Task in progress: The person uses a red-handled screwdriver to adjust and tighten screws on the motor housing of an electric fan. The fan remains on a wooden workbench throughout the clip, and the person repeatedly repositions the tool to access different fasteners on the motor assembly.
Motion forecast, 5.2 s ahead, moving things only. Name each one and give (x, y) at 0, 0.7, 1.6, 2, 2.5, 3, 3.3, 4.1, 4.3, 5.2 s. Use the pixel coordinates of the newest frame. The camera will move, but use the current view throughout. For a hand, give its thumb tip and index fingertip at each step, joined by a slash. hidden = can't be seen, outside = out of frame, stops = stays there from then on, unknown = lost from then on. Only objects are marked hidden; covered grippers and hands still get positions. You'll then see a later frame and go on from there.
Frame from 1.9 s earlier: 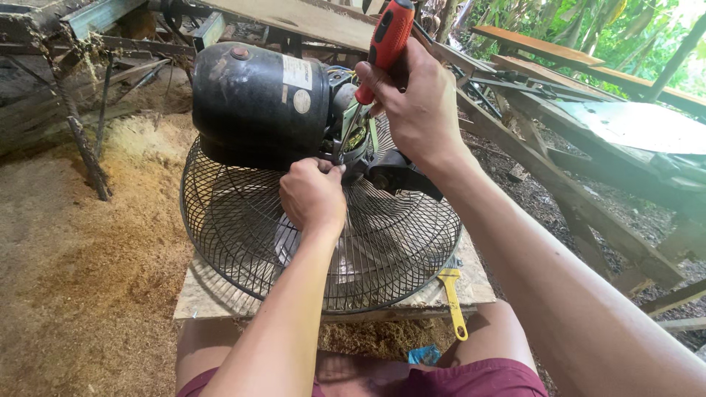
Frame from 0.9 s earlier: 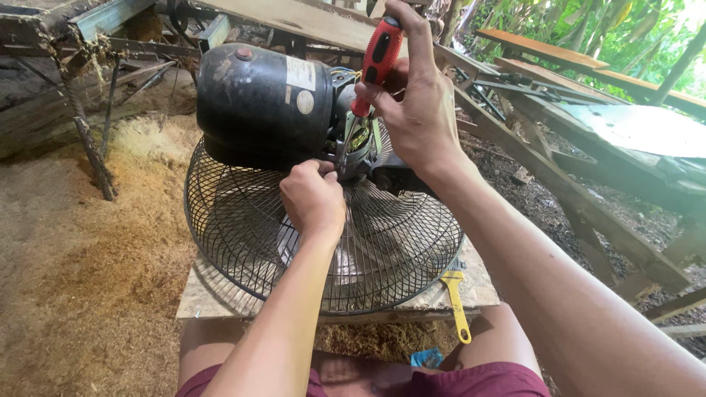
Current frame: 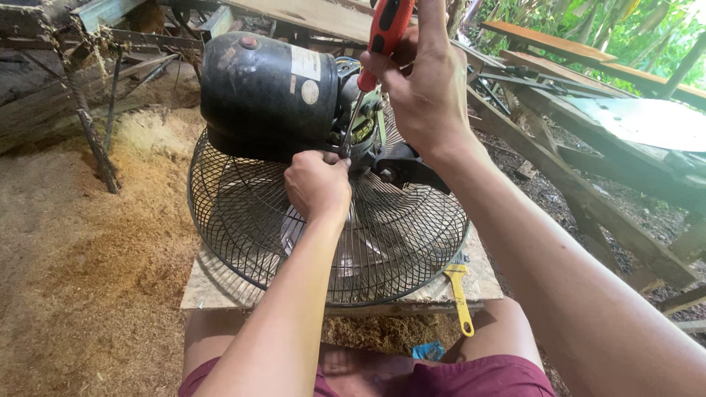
red-handled screwdriver: (373, 66) (367, 62) (368, 63) (365, 69) (350, 55) (344, 61) (342, 62) (341, 60) (343, 57) (351, 60)
left hand: (345, 162)/(338, 164) (345, 162)/(338, 166) (342, 163)/(338, 163) (341, 160)/(343, 160) (364, 36)/(347, 28) (358, 51)/(343, 50) (354, 53)/(343, 49) (338, 43)/(342, 46) (358, 53)/(335, 39) (349, 66)/(357, 49)
right hand: (371, 55)/outside (365, 49)/outside (391, 3)/(379, 11) (358, 18)/outside (361, 53)/(359, 21) (349, 162)/(353, 163) (349, 158)/(353, 158) (347, 161)/(354, 159) (346, 162)/(354, 159) (354, 134)/(361, 130)

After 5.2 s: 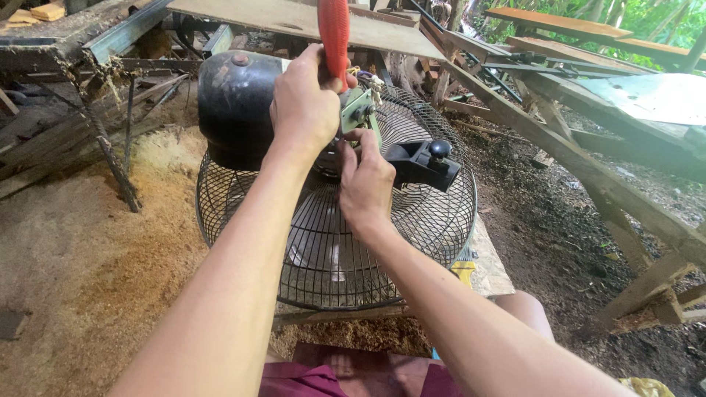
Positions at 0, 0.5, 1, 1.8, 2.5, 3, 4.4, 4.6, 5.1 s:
left hand: (336, 78)/(342, 61) (335, 80)/(341, 66) (336, 74)/(341, 72) (348, 68)/(332, 66) (341, 63)/(335, 62) (323, 68)/(338, 55) (328, 78)/(326, 67) (323, 153)/(338, 145) (340, 163)/(341, 167)
right hand: (347, 143)/(355, 139) (341, 142)/(351, 136) (344, 149)/(353, 148) (340, 137)/(350, 131) (346, 162)/(353, 148) (352, 172)/(356, 163) (339, 25)/outside (339, 9)/outside (333, 14)/(352, 18)

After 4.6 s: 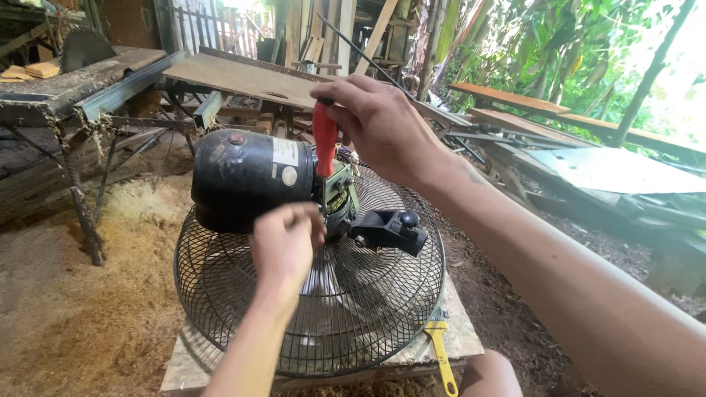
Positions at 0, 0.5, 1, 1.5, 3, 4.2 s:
red-handled screwdriver: (324, 160) (326, 163) (328, 162) (325, 159) (330, 161) (339, 165)
left hand: (305, 220)/(319, 212) (320, 227)/(321, 230) (320, 229)/(320, 234) (316, 229)/(318, 230) (308, 234)/(316, 234) (312, 237)/(319, 234)
right hand: (326, 108)/(316, 92) (320, 110)/(336, 112) (315, 120)/(301, 104) (321, 131)/(311, 99) (327, 107)/(327, 101) (345, 120)/(334, 104)

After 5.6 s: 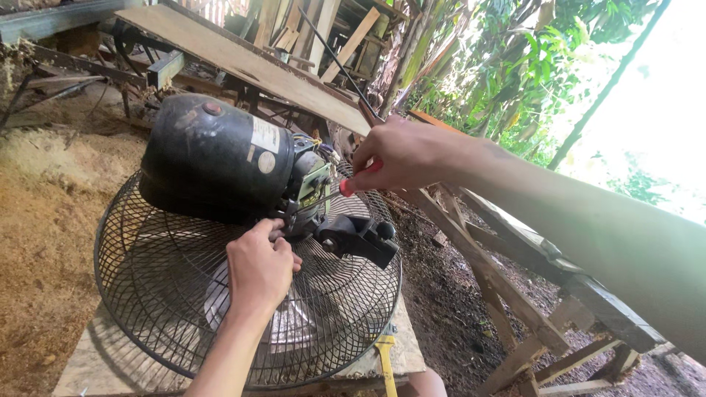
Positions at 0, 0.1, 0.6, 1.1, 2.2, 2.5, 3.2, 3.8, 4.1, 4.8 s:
red-handled screwdriver: (351, 184) (352, 185) (349, 182) (345, 174) (339, 169) (334, 168) (335, 167) (327, 158) (326, 162) (323, 165)
right hand: (350, 192)/(360, 184) (352, 196)/(364, 183) (347, 190)/(360, 178) (345, 187)/(358, 171) (351, 188)/(342, 160) (337, 177)/(351, 163) (339, 175)/(343, 157) (329, 162)/(330, 145) (328, 171)/(327, 149) (322, 169)/(334, 154)

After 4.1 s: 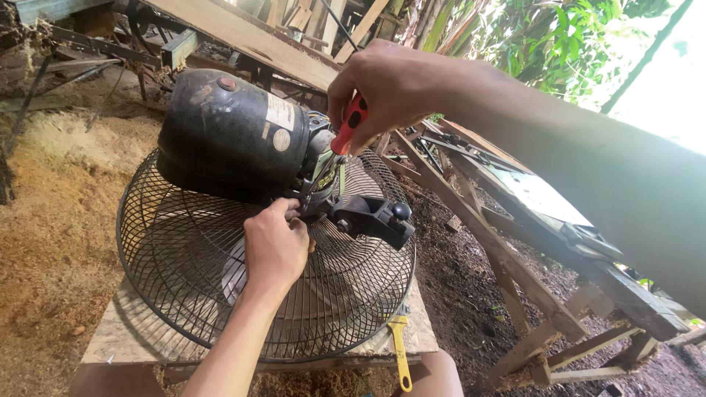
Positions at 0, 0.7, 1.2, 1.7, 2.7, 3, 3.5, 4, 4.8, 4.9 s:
red-handled screwdriver: (343, 139) (340, 142) (347, 149) (355, 153) (357, 153) (343, 139) (333, 137) (342, 136) (343, 149) (343, 149)
right hand: (345, 148)/(344, 126) (339, 146)/(351, 132) (348, 146)/(361, 139) (361, 157)/(373, 146) (357, 153)/(368, 125) (347, 97)/(353, 83) (312, 95)/(325, 53) (351, 88)/(342, 47) (337, 101)/(342, 71) (340, 106)/(345, 66)

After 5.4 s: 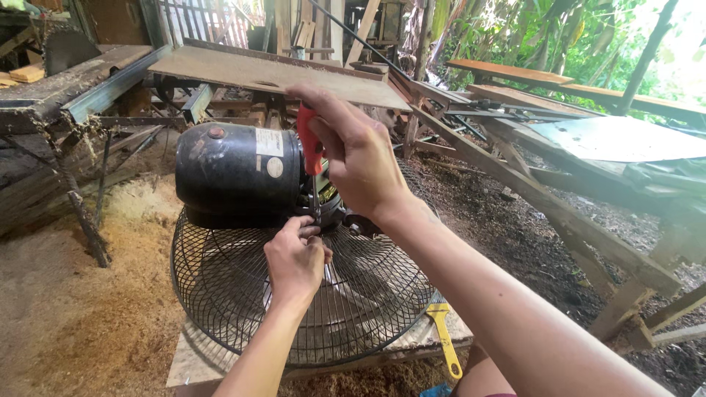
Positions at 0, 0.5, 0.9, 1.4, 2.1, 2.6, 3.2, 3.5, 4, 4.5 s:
left hand: (310, 237)/(312, 220) (311, 235)/(312, 218) (309, 236)/(314, 221) (310, 236)/(314, 217) (311, 235)/(314, 218) (305, 226)/(310, 220) (304, 154)/(287, 146) (297, 151)/(301, 134) (315, 141)/(294, 131) (304, 137)/(296, 127)
right hand: (313, 122)/(295, 87) (289, 128)/(285, 95) (294, 124)/(300, 88) (282, 132)/(285, 100) (303, 125)/(286, 86) (311, 132)/(299, 85) (303, 124)/(289, 88) (300, 144)/(296, 94) (311, 128)/(296, 88) (298, 134)/(301, 82)

